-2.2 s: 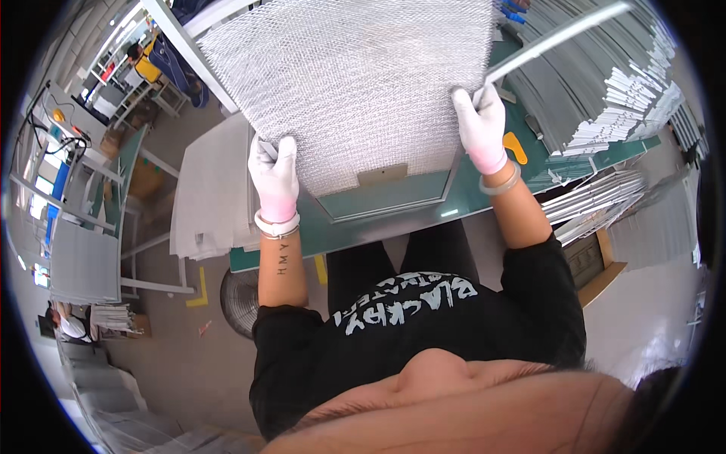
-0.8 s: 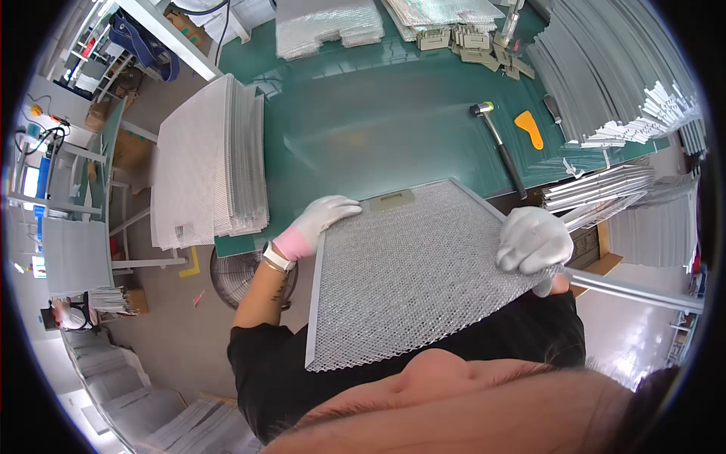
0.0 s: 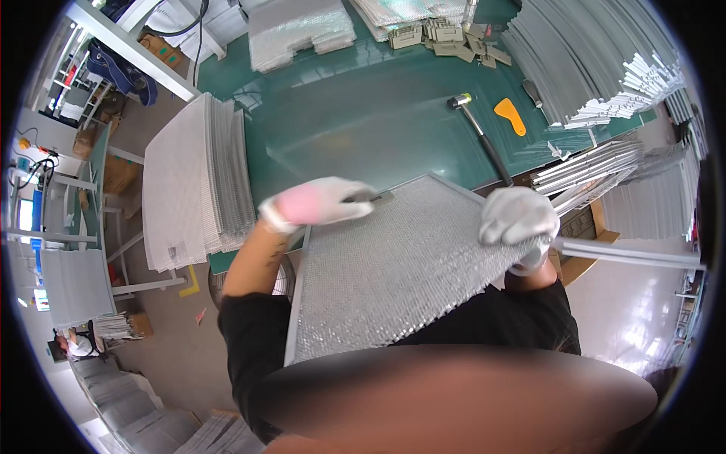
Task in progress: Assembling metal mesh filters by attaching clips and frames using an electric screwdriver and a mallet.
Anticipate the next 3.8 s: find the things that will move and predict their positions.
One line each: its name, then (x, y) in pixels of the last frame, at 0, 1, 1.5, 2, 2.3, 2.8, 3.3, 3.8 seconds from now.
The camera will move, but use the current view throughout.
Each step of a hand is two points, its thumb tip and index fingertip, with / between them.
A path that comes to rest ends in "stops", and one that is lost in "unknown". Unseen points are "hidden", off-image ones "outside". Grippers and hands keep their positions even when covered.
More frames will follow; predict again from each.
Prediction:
metal mesh filter with frame: (391, 263) (398, 262) (398, 261) (385, 254) (356, 150) (351, 144) (398, 254) (376, 207)
left hand: (370, 208)/(370, 195) (300, 346)/(347, 320) (384, 175)/(385, 167) (377, 175)/(379, 162) (252, 191)/(236, 164) (253, 176)/(245, 165) (332, 234)/(345, 207) (314, 231)/(319, 207)
right hand: (533, 256)/(506, 244) (503, 267)/(492, 243) (524, 270)/(493, 238) (519, 249)/(491, 219) (447, 72)/(448, 65) (453, 67)/(459, 82) (507, 221)/(501, 208) (494, 142)/(479, 134)

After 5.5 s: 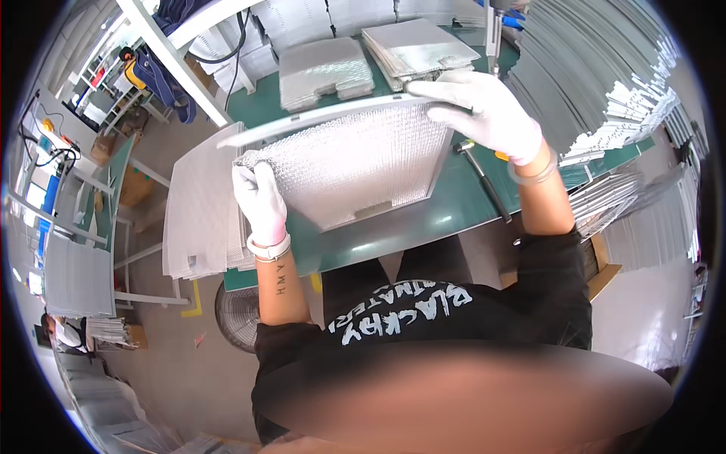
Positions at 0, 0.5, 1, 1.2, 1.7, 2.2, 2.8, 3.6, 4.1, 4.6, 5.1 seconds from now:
metal mesh filter with frame: (357, 165) (363, 177) (351, 181) (347, 178) (345, 178) (355, 177) (358, 160) (376, 163) (373, 164) (364, 164) (360, 164)
mallet with black handle: (482, 178) (482, 178) (482, 178) (482, 178) (482, 178) (482, 178) (497, 182) (521, 189) (488, 183) (615, 156) (505, 168)
left hand: (262, 161)/(259, 161) (277, 173)/(266, 154) (276, 162)/(228, 157) (270, 154)/(239, 153) (253, 161)/(237, 151) (264, 157)/(247, 146) (254, 153)/(236, 136) (439, 128)/(434, 117) (435, 136)/(429, 126) (441, 145)/(426, 133) (440, 147)/(422, 136)
right hand: (439, 112)/(424, 66) (375, 137)/(326, 126) (361, 138)/(320, 129) (354, 132)/(313, 120) (361, 134)/(312, 123) (330, 139)/(317, 127) (455, 98)/(440, 73) (515, 199)/(509, 186) (482, 193)/(475, 177) (597, 176)/(619, 136) (509, 193)/(513, 154)

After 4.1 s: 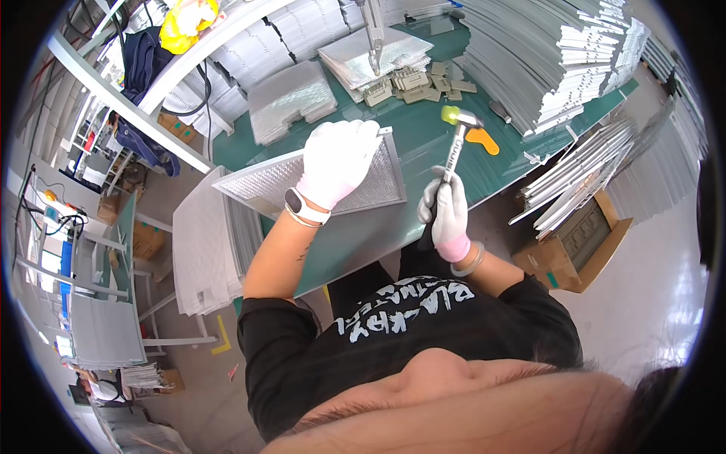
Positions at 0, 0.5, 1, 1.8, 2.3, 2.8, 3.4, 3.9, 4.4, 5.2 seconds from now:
metal mesh filter with frame: (327, 184) (324, 185) (321, 186) (320, 185) (317, 181) (314, 180) (315, 178) (309, 184) (310, 181) (383, 240)
mallet with black handle: (447, 173) (557, 105) (454, 154) (461, 147) (452, 161) stops
orange electric screwdriver with gray screw feeder: (370, 11) (370, 11) (370, 11) (370, 11) (365, 2) (336, 12) (303, 35) (341, 64) (357, 40) (355, 56)
left hand: (379, 142)/(371, 134) (386, 149)/(368, 142) (386, 151)/(365, 146) (384, 146)/(358, 146) (399, 132)/(374, 140) (395, 123)/(378, 131) (398, 127)/(386, 132) (395, 129)/(380, 128) (402, 138)/(388, 126) (360, 220)/(349, 206)
right hand: (445, 183)/(434, 169) (550, 134)/(565, 81) (469, 178)/(461, 138) (479, 168)/(457, 134) outside outside (302, 10)/(303, 5) (338, 19)/(327, 23) (346, 9)/(327, 11) outside/(348, 0)

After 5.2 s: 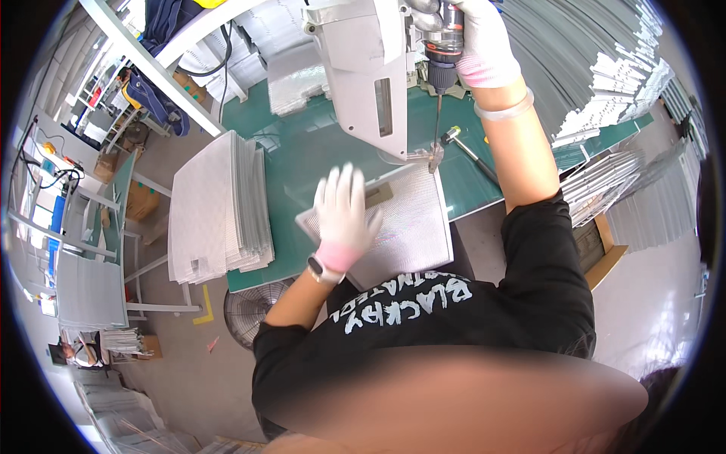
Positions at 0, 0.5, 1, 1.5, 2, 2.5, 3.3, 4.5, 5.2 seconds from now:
metal mesh filter with frame: (391, 227) (413, 245) (416, 244) (430, 243) (424, 240) (398, 197) (399, 169) stops
mallet with black handle: (473, 157) (473, 157) (473, 157) (473, 157) (473, 157) (473, 157) (438, 148) (396, 211) (505, 242)
orange electric screwdriver with gray screw feeder: (442, 34) (419, 88) (428, 94) (442, 111) (441, 93) hidden hidden hidden hidden
left hand: (375, 203)/(367, 187) (408, 228)/(393, 222) (413, 227)/(407, 209) (435, 227)/(433, 206) (430, 223)/(425, 202) (386, 131)/(371, 119) (333, 290)/(328, 279) (361, 279)/(366, 261) (336, 242)/(341, 229)
right hand: outside (411, 51)/(408, 68) (418, 61)/(406, 58) (435, 116)/(403, 82) (448, 71)/(418, 72) outside (441, 162)/(431, 136) (408, 225)/(391, 203) (501, 253)/(498, 231)

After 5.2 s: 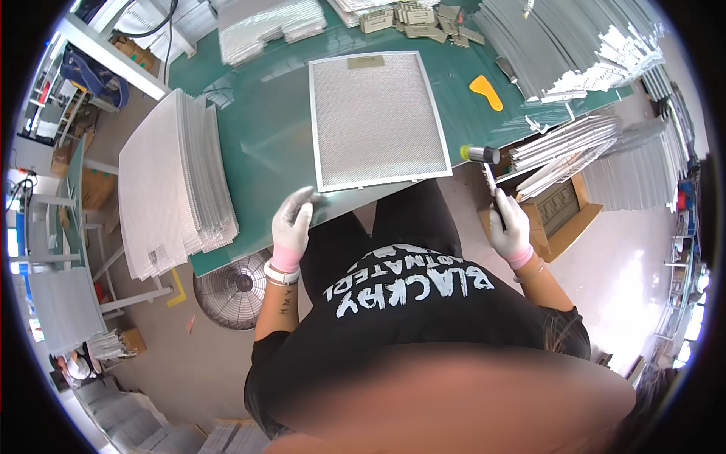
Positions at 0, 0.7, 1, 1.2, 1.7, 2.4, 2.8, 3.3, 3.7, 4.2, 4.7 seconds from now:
metal mesh filter with frame: (377, 117) (373, 151) (357, 170) (370, 171) hidden hidden hidden hidden hidden hidden hidden
mallet with black handle: (496, 199) (472, 117) (472, 124) stops
cardboard box of clips: (550, 210) (550, 210) (550, 210) (550, 210) (550, 210) (550, 210) (550, 210) (550, 210) (599, 204) (586, 201) (566, 203)
left hand: (308, 205)/(312, 190) (377, 217)/(376, 214) (353, 245)/(345, 243) (355, 240)/(351, 233) (378, 192)/(372, 166) (291, 204)/(284, 197) (364, 191)/(351, 160) (452, 170)/(469, 135) (459, 163)/(472, 135) stops
right hand: (493, 211)/(491, 187) (466, 122)/(474, 89) (422, 122)/(419, 97) (468, 152)/(476, 143) unknown

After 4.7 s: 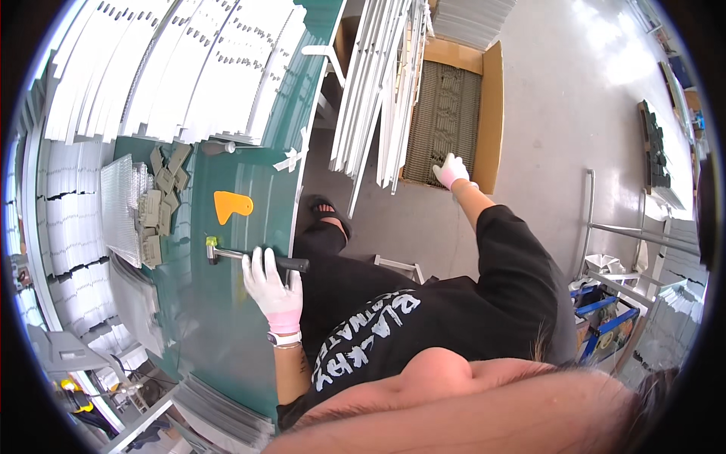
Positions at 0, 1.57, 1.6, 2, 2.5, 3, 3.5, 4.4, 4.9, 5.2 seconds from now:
bunch of gray plastic clips: hidden hidden hidden (445, 179) (439, 154) (190, 224) (171, 222) stops
right hand: (433, 167)/(449, 161) (427, 167)/(456, 146) (428, 167)/(457, 146) (430, 165)/(453, 161) (431, 160)/(443, 131) (201, 219)/(186, 220) (372, 130)/(359, 124) (436, 144)/(454, 134) (435, 149)/(454, 142) (438, 153)/(448, 143)

